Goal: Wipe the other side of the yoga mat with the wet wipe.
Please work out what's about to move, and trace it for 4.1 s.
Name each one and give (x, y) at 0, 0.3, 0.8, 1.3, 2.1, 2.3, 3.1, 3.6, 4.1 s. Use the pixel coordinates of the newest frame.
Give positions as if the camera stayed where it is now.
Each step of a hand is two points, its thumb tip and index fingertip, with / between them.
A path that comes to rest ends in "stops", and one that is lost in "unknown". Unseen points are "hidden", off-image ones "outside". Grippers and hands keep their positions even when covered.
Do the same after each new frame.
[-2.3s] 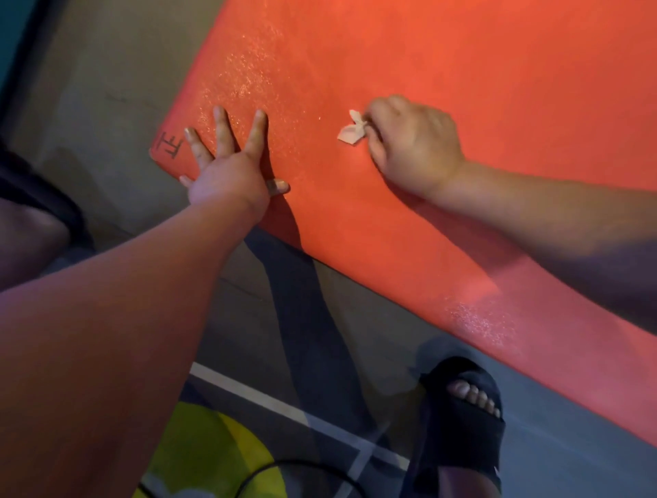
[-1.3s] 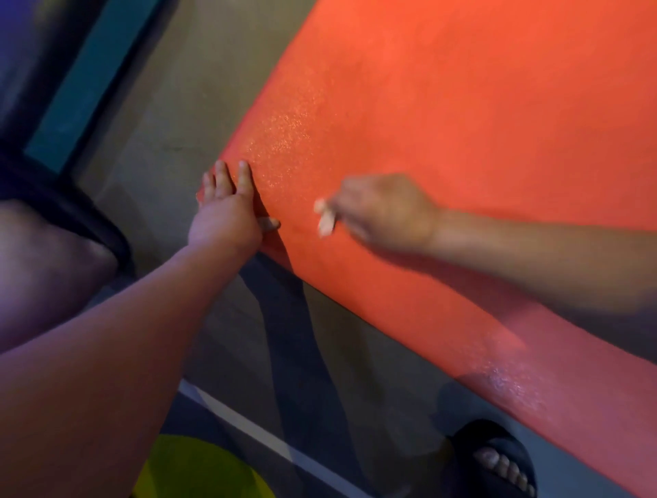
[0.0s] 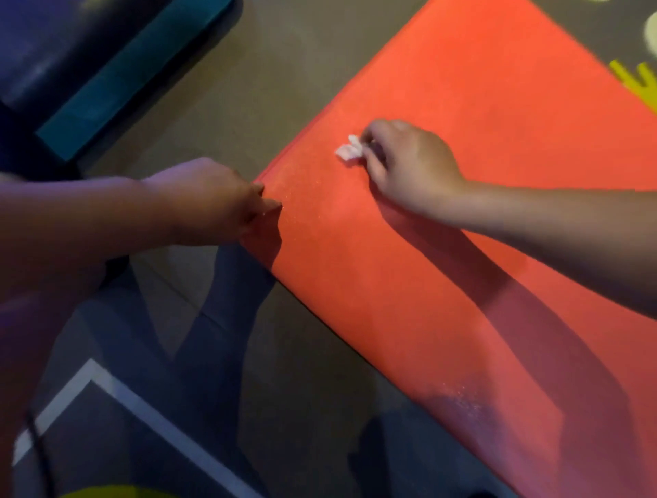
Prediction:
crumpled white wet wipe: (351, 151) (302, 254) (304, 204) (288, 178) (248, 190) (245, 244) (315, 129) (289, 134) (309, 129)
left hand: (265, 222)/(289, 208) (250, 251)/(273, 220) (221, 234)/(255, 218) (213, 219)/(246, 210) (192, 212)/(232, 218) (189, 213)/(229, 222) (253, 226)/(227, 213) (251, 229)/(247, 197) (252, 229)/(247, 201)
right hand: (363, 150)/(364, 146) (321, 269)/(319, 263) (316, 217)/(314, 209) (297, 193)/(303, 193) (262, 186)/(272, 187) (264, 245)/(273, 243) (332, 137)/(332, 130) (307, 141)/(307, 144) (324, 137)/(328, 139)

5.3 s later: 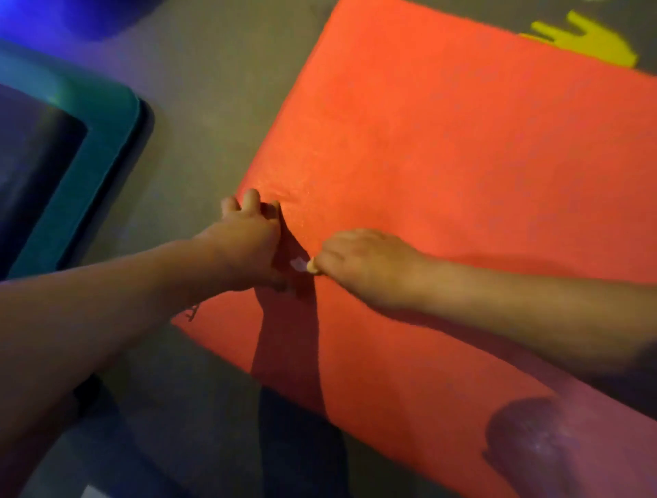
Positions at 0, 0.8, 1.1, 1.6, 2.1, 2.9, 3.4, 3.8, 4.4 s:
crumpled white wet wipe: (305, 266) (406, 157) (404, 222) (412, 221) (455, 160) (440, 198) (421, 160) (462, 116) (380, 186)
left hand: (292, 293)/(264, 221) (313, 300)/(265, 214) (368, 290)/(327, 190) (376, 296)/(329, 186) (375, 296)/(329, 185) (376, 294)/(329, 183) stops
right hand: (331, 270)/(324, 269) (428, 170)/(419, 159) (439, 231)/(413, 229) (434, 235)/(425, 226) (453, 163)/(464, 149) (444, 208)/(440, 203) (434, 178)/(423, 182) (473, 124)/(465, 135) (392, 198)/(384, 199)

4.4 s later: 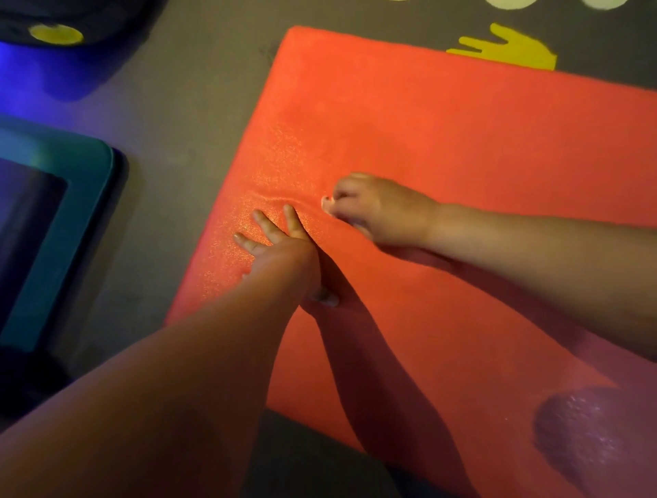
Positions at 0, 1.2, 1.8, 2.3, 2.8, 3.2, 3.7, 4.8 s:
crumpled white wet wipe: (328, 205) (405, 141) (381, 129) (363, 139) (352, 111) (370, 61) (340, 100) (340, 128)
left hand: (341, 302)/(286, 204) (350, 177)/(312, 154) (349, 183)/(310, 151) stops
right hand: (339, 216)/(335, 217) (415, 140)/(410, 141) (392, 136)/(380, 133) (375, 141)/(371, 148) (366, 113)/(360, 119) (380, 64)/(379, 74) (354, 106)/(351, 111) (355, 140)/(354, 145)

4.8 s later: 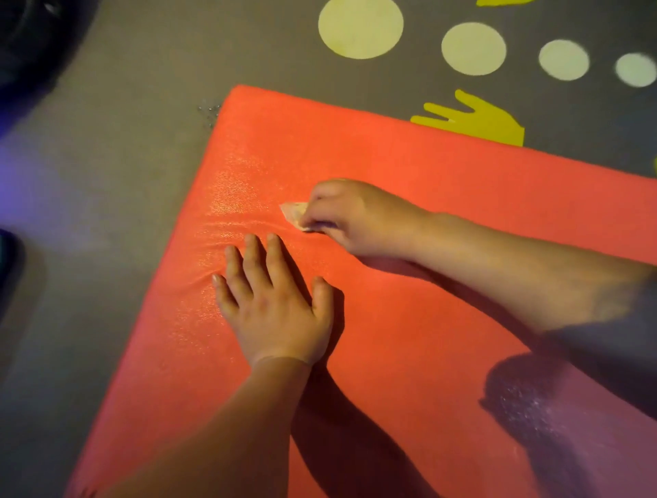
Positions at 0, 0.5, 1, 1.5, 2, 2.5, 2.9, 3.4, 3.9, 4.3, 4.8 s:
crumpled white wet wipe: (296, 215) (332, 178) (312, 152) (324, 174) (295, 171) (301, 142) (304, 109) (267, 136) (238, 169) (226, 150) (217, 138)
right hand: (315, 229)/(314, 232) (333, 185)/(322, 171) (325, 155)/(315, 157) (338, 188)/(334, 183) (303, 169)/(305, 172) (308, 148)/(308, 145) (312, 107)/(311, 112) (271, 135)/(281, 139) (249, 171)/(252, 174) (230, 152)/(243, 157) (229, 140)/(228, 144)

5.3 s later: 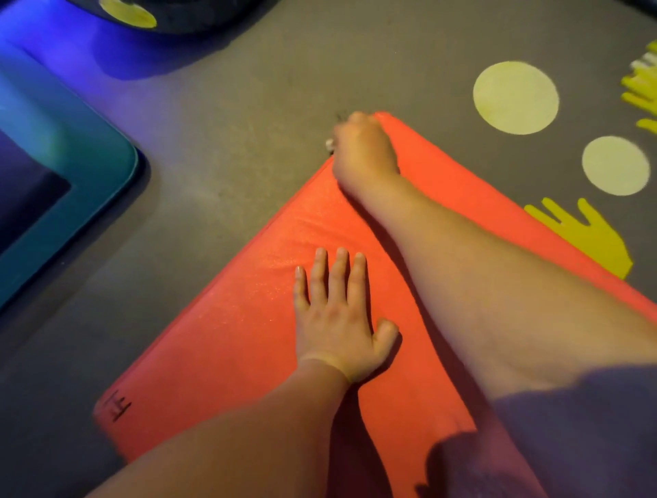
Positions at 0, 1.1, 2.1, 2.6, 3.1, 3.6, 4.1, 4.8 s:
crumpled white wet wipe: (331, 145) (306, 216) (367, 239) (418, 273) (412, 314) (395, 234) (368, 225) (249, 265)
left hand: (384, 323)/(352, 258) (385, 320)/(353, 260) (381, 316)/(353, 262) (379, 321)/(363, 261) (294, 350)/(340, 273) (276, 360)/(288, 302) (240, 351)/(242, 296) (221, 342)/(224, 287)
right hand: (341, 139)/(340, 139) (312, 222)/(319, 229) (366, 243)/(371, 246) (421, 282)/(424, 278) (428, 329)/(416, 311) (398, 240)/(398, 240) (378, 235)/(375, 231) (255, 275)/(254, 273)

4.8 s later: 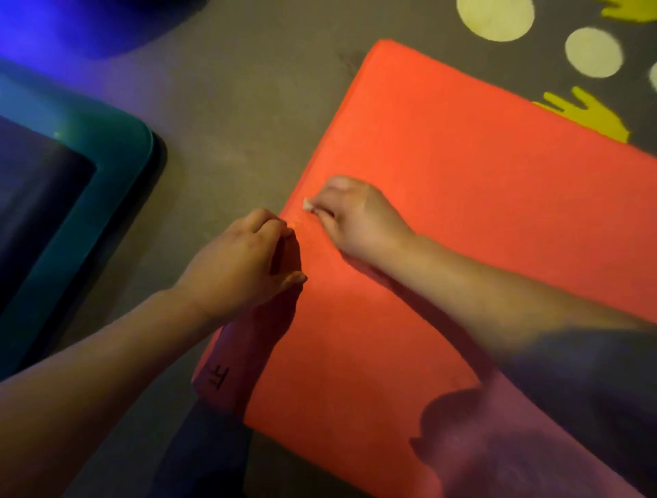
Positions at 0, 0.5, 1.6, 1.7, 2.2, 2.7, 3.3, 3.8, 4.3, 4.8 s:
crumpled white wet wipe: (308, 205) (292, 198) (367, 208) (377, 203) (440, 201) (429, 267) (421, 277) (467, 170) (408, 257) (484, 194)
left hand: (303, 284)/(286, 235) (296, 271)/(284, 245) (296, 264)/(309, 266) (303, 259)/(314, 258) (338, 271)/(342, 255) (337, 271)/(342, 252) (353, 270)/(337, 249) (353, 276)/(347, 245) (354, 271)/(341, 247) (346, 270)/(340, 249)
right hand: (317, 212)/(313, 213) (304, 203)/(296, 208) (383, 218)/(376, 217) (394, 214)/(383, 213) (460, 214)/(449, 212) (442, 278)/(430, 268) (426, 279)/(426, 271) (480, 179)/(474, 175) (429, 269)/(412, 263) (493, 209)/(477, 199)

